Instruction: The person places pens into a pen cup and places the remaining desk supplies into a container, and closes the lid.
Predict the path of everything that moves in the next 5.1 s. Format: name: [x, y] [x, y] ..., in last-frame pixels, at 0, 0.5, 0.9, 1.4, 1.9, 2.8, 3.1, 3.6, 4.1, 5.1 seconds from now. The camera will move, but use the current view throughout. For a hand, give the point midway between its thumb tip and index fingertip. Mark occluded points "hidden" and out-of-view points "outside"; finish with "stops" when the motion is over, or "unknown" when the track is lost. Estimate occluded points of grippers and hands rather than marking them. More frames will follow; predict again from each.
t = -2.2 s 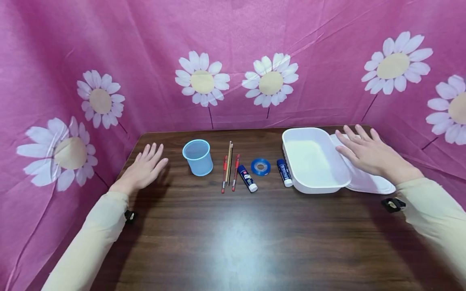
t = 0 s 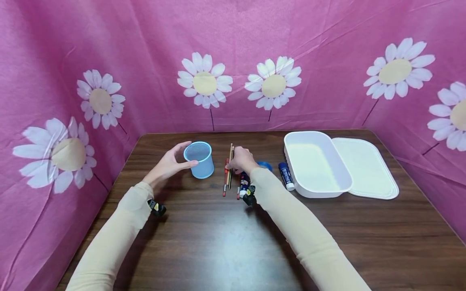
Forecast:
black striped pencil: [232, 168] [231, 168] [231, 167] [233, 166] [230, 159] [209, 145] [207, 134] [198, 141] [198, 149] [200, 152]
right hand: [233, 165] [231, 167] [231, 166] [234, 163] [229, 153] [210, 137] [209, 125] [197, 134] [196, 138] [199, 142]

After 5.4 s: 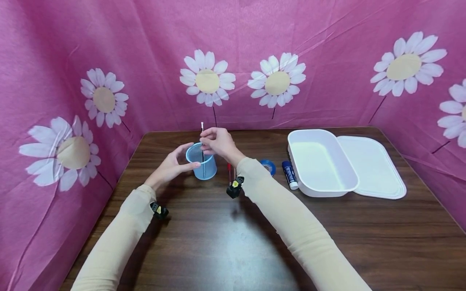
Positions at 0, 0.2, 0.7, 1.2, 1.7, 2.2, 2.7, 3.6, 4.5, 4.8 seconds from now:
yellow pencil: [235, 165] [235, 165] [235, 165] [234, 163] [235, 162] [236, 163] [236, 161] [225, 160] [211, 159] [208, 141]
right hand: [203, 138] [211, 135] [231, 143] [236, 152] [238, 156] [238, 162] [236, 160] [225, 151] [214, 149] [212, 133]

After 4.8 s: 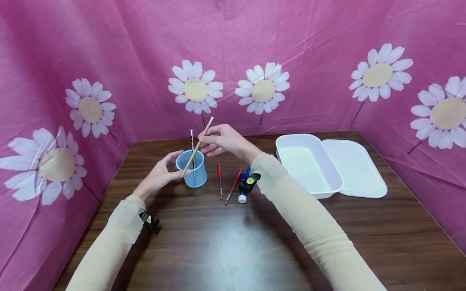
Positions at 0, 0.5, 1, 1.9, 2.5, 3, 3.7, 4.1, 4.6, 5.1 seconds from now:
yellow pencil: [197, 146] [197, 141] [195, 149] [193, 153] stops
right hand: [201, 139] [199, 137] [195, 147] [194, 149] [197, 148] [197, 148] [212, 151] [219, 163] [220, 174] [222, 178]

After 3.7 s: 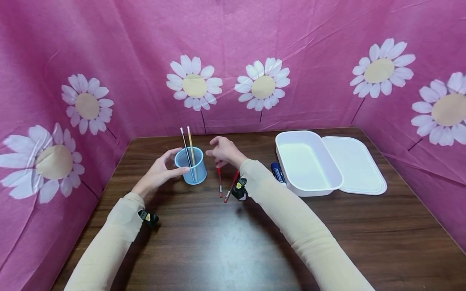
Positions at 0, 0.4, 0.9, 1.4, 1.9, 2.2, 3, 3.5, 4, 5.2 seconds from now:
red capped pen: [220, 179] [220, 179] [220, 178] [221, 179] [221, 178] [220, 177] [212, 161] [201, 149] [197, 142] [196, 157]
right hand: [211, 149] [219, 160] [220, 172] [222, 176] [221, 173] [219, 168] [210, 148] [202, 136] [199, 127] [198, 143]

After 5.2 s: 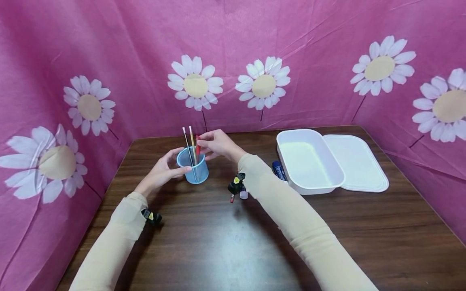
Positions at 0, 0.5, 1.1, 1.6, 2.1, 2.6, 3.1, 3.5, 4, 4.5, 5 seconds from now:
red capped pen: [236, 184] [236, 184] [236, 184] [236, 184] [236, 184] [233, 183] [229, 184] [231, 183] [233, 184] [231, 184] [221, 184]
right hand: [199, 142] [200, 143] [206, 141] [227, 150] [237, 156] [232, 159] [227, 166] [228, 171] [229, 173] [225, 171] [213, 166]

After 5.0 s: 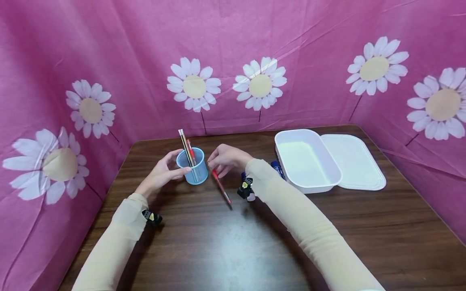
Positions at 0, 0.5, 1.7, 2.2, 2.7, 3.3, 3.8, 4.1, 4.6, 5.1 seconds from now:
red capped pen: [220, 184] [210, 174] [193, 144] [198, 155] [198, 159] stops
left hand: [190, 160] [189, 160] [189, 159] [189, 159] [189, 159] [189, 159] [189, 160] [189, 159] [198, 153] [243, 172]
right hand: [212, 166] [204, 155] [194, 128] [196, 138] [196, 142] [197, 144] [199, 143] [198, 143] [227, 144] [335, 162]

